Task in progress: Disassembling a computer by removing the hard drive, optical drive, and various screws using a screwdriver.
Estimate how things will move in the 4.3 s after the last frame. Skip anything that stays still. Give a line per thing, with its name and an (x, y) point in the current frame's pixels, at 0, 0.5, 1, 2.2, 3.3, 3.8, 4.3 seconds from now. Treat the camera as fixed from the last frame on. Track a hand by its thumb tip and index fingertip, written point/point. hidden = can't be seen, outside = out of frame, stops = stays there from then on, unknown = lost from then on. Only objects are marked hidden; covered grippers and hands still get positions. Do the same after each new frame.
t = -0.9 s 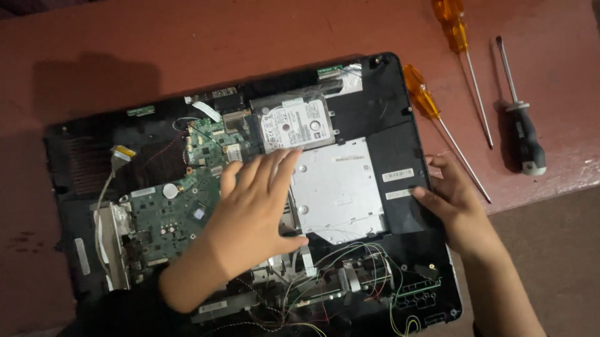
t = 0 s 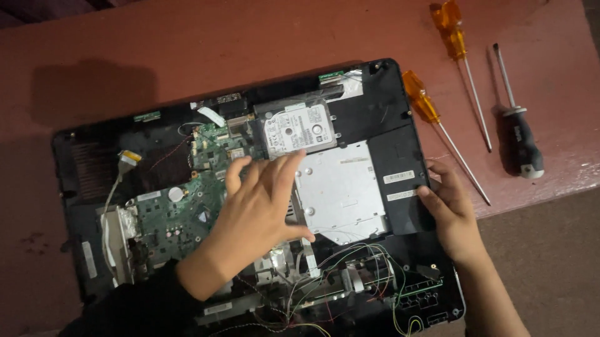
silver optical drive: (341, 194) (364, 188) (384, 183) (363, 186) (328, 199) (334, 197) (328, 198)
open black computer chassis: (253, 211) (253, 211) (253, 211) (253, 211) (251, 226) (254, 216) (259, 215)
left hand: (314, 243)/(298, 154) (334, 205)/(334, 130) (288, 184)/(283, 147) (255, 160)/(280, 156) (307, 252)/(296, 151) (307, 251)/(304, 154) (296, 250)/(286, 158)
right hand: (422, 189)/(422, 167) (428, 187)/(427, 159) (453, 174)/(450, 151) (464, 177)/(443, 154) (404, 179)/(403, 155) (405, 178)/(406, 155) (410, 177)/(401, 153)

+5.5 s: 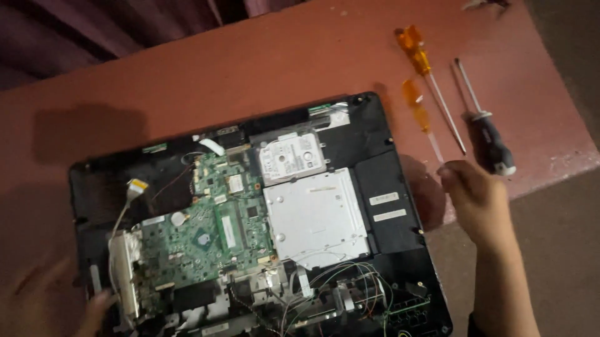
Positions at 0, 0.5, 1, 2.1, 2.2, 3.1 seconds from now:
orange-handled screwdriver: (429, 136) (476, 229) hidden outside outside outside
left hand: (122, 285)/(105, 242) outside outside outside outside outside
right hand: (451, 175)/(445, 177) (433, 230)/(430, 227) unknown

